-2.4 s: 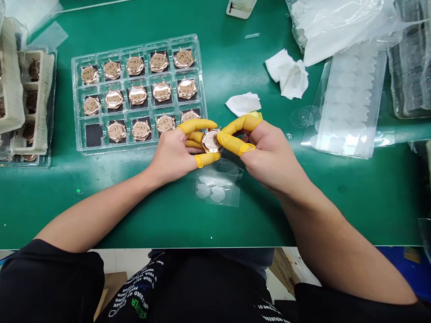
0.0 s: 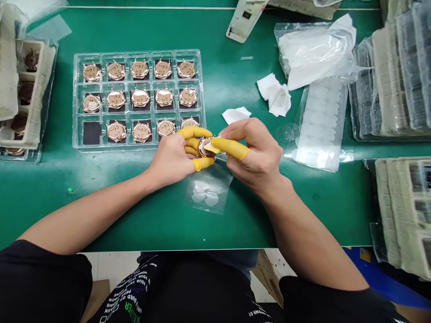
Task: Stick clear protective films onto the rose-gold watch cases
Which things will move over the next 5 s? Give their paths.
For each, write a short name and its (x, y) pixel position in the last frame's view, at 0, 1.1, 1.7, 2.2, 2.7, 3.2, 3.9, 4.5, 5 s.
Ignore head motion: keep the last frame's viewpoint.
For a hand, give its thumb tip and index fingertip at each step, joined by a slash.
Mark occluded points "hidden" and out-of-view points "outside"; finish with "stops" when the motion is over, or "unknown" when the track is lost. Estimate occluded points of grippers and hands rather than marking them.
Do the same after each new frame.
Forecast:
rose-gold watch case: (207, 147) (205, 145) (225, 116) (230, 112) (87, 119) (90, 133) stops
rose-gold watch case: (187, 97) (187, 97) (187, 97) (187, 97) (186, 100) (184, 103) (214, 143) (209, 144) (206, 144)
small yellow and white pad: (214, 146) (218, 153) (242, 137) (245, 137) (248, 136) stops
small white wiping cloth: (236, 115) (236, 115) (236, 115) (236, 115) (236, 115) (236, 115) (236, 115) (236, 115) (217, 145)
left hand: (213, 165)/(213, 138) (212, 163)/(211, 139) (209, 156)/(205, 140) (214, 160)/(211, 145) (208, 158)/(208, 152) (210, 157)/(213, 148) (218, 167)/(212, 135) (214, 164)/(210, 136) (212, 163)/(210, 136)
right hand: (224, 148)/(215, 150) (226, 152)/(221, 155) (254, 129)/(248, 114) (218, 117)/(225, 108) (95, 130)/(86, 119) (178, 94)/(181, 91) (201, 143)/(208, 106) (224, 119)/(227, 109) (213, 141)/(209, 143)

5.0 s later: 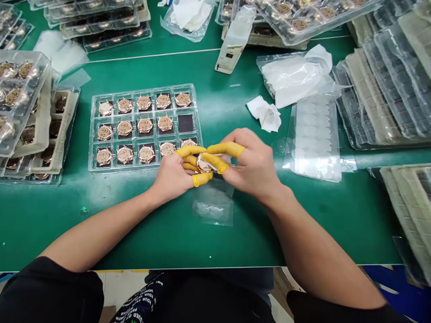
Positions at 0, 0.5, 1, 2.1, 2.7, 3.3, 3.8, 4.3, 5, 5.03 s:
small yellow and white pad: (247, 152) (247, 152) (247, 152) (247, 152) (247, 152) (247, 152) (247, 152) (247, 152) (266, 143) (259, 148)
small white wiping cloth: (214, 164) (214, 165) (235, 140) stops
right hand: (209, 161)/(207, 162) (210, 162)/(207, 163) (231, 155)/(229, 136) (233, 158)/(238, 156) (205, 164)/(212, 166) (206, 162)/(210, 165) (206, 162)/(210, 163) (206, 161)/(210, 164) (263, 160)/(266, 155) (255, 158)/(258, 155)

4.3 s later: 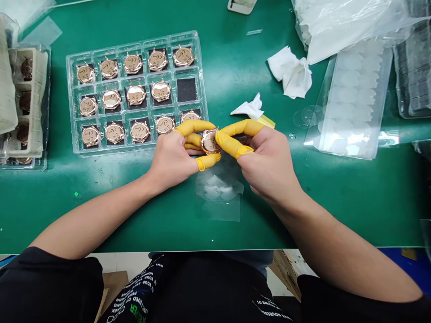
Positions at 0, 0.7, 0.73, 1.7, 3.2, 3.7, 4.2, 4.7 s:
rose-gold watch case: (210, 141) (213, 140) (212, 141) (211, 145) (184, 86) stops
rose-gold watch case: (160, 91) (160, 91) (160, 91) (160, 91) (212, 147) (211, 142) (209, 142) (208, 140)
small yellow and white pad: (266, 121) (290, 109) (280, 116) hidden hidden (260, 135) stops
small white wiping cloth: (249, 108) (249, 108) (249, 108) (249, 108) (249, 108) (246, 110) (221, 138) (225, 138)
left hand: (218, 161)/(215, 131) (216, 158)/(214, 130) (216, 158)/(214, 130) (218, 162)/(219, 130) (221, 170)/(218, 135) (218, 162)/(215, 131) stops
right hand: (210, 135)/(214, 140) (282, 132)/(288, 125) (271, 131)/(277, 126) (223, 134)/(229, 106) (201, 156)/(212, 122) (240, 110)/(240, 109) (214, 141)/(214, 144) (215, 138)/(214, 141)

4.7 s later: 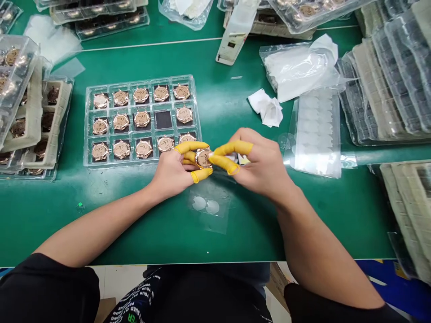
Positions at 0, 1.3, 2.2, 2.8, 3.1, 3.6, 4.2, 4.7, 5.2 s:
small yellow and white pad: (242, 160) hidden hidden hidden hidden (245, 152) (252, 150) (219, 170) (228, 156)
small white wiping cloth: (217, 157) (240, 128) stops
right hand: (209, 157)/(208, 159) (227, 146)/(226, 143) (208, 160)/(213, 160) (204, 159)/(216, 161) (207, 159)/(213, 160) (248, 162)/(248, 151) (230, 159)/(244, 157) (218, 167)/(228, 172) (221, 158)/(226, 159)

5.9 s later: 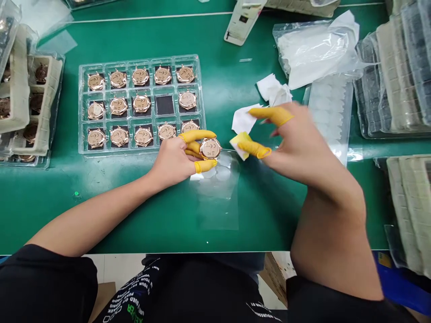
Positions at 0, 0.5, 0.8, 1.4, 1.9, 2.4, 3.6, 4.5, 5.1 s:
rose-gold watch case: (210, 148) (211, 98) (163, 107) stops
rose-gold watch case: (141, 103) (141, 103) (141, 103) (170, 96) (208, 152) (205, 151) (210, 152) (208, 147) (207, 149)
small white wiping cloth: (244, 118) (244, 118) (244, 118) (244, 118) (244, 118) (212, 153) (264, 110) stops
left hand: (214, 167)/(215, 139) (210, 156)/(221, 135) (208, 163)/(222, 156) (213, 161)/(214, 150) (215, 169)/(214, 142) stops
right hand: (238, 146)/(239, 126) (204, 100)/(207, 89) (157, 103)/(155, 101) (162, 104)/(170, 82) (210, 142)/(215, 126) (220, 142)/(215, 142) (230, 147)/(225, 134) (220, 145)/(222, 141) (211, 148)/(212, 145)

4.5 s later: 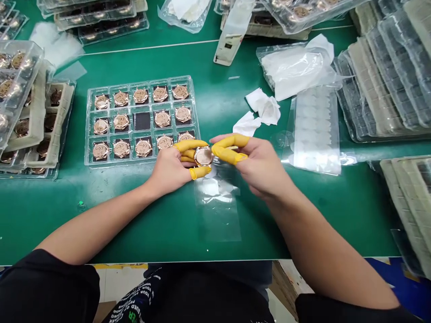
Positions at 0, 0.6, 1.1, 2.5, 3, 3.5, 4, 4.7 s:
rose-gold watch case: (203, 156) (203, 158) (202, 158) (203, 157) (202, 160) (202, 157) (201, 160) (191, 127)
small yellow and white pad: hidden hidden hidden (237, 152) (216, 157) (218, 145) (206, 150) (218, 144)
right hand: (212, 154)/(215, 151) (205, 157)/(207, 154) (207, 158)/(206, 154) (239, 144)/(241, 129) (217, 156)/(212, 158) (220, 146)/(214, 147) (216, 147)/(204, 144) (188, 120)/(187, 117)

